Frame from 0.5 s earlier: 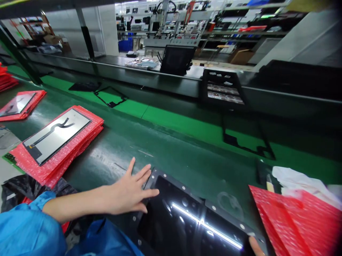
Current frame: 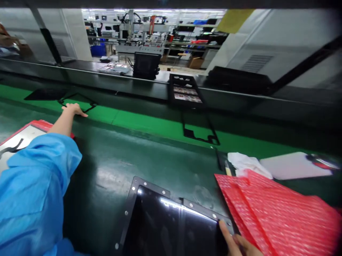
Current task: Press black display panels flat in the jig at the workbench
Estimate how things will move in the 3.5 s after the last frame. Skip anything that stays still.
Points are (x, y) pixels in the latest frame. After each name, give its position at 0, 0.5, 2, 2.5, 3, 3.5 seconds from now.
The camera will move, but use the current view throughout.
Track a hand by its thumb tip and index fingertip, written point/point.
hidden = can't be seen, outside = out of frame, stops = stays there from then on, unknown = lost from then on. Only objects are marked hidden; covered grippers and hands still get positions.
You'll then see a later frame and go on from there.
glossy black display panel: hidden hidden (169, 250) (171, 248) (165, 244) (172, 255)
thin black plastic bezel: (78, 103) (119, 133) (92, 152) stops
left hand: (93, 109)/(88, 104) (97, 143)/(104, 134) (136, 199)/(139, 184) (126, 237)/(135, 207) (120, 243)/(131, 215) outside/(132, 216)

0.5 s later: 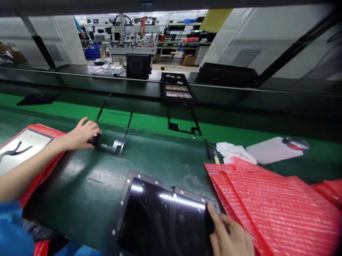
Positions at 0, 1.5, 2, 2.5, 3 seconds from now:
thin black plastic bezel: (112, 131) (88, 151) stops
left hand: (92, 143)/(98, 133) (131, 191)/(134, 177) (122, 226)/(130, 198) (117, 232)/(126, 206) outside/(126, 206)

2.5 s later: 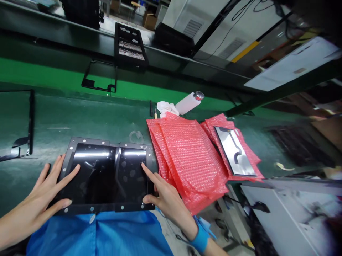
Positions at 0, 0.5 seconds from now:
left hand: (66, 193)/(74, 170) (80, 209)/(69, 169)
right hand: (146, 197)/(144, 163) (140, 158)/(136, 147)

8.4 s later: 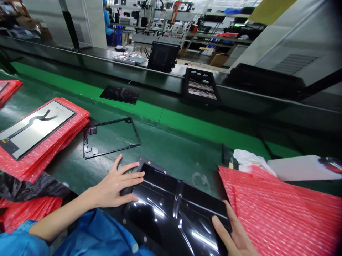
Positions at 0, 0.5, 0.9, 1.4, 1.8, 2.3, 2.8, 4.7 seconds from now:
glossy black display panel: (176, 212) (176, 217) (177, 214) (168, 213) (168, 211) (167, 211) (167, 213) (170, 207)
left hand: (136, 196)/(145, 178) (132, 186)/(142, 173) (134, 204)/(145, 178) (134, 194)/(143, 177) (144, 183)/(151, 163) (143, 182)/(149, 163) (142, 182)/(149, 162) (145, 181)/(151, 161)

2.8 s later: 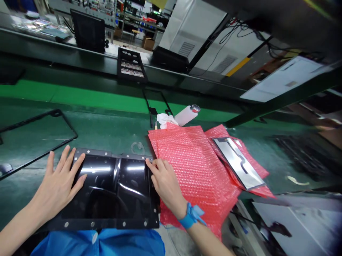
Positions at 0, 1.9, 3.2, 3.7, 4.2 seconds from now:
left hand: (84, 174)/(86, 152) (87, 172)/(89, 150) (70, 203)/(79, 176) (77, 225)/(71, 178) (80, 232)/(68, 177)
right hand: (155, 172)/(146, 160) (143, 163)/(148, 155) (148, 201)/(155, 177) (140, 172)/(135, 157) (125, 164)/(116, 156)

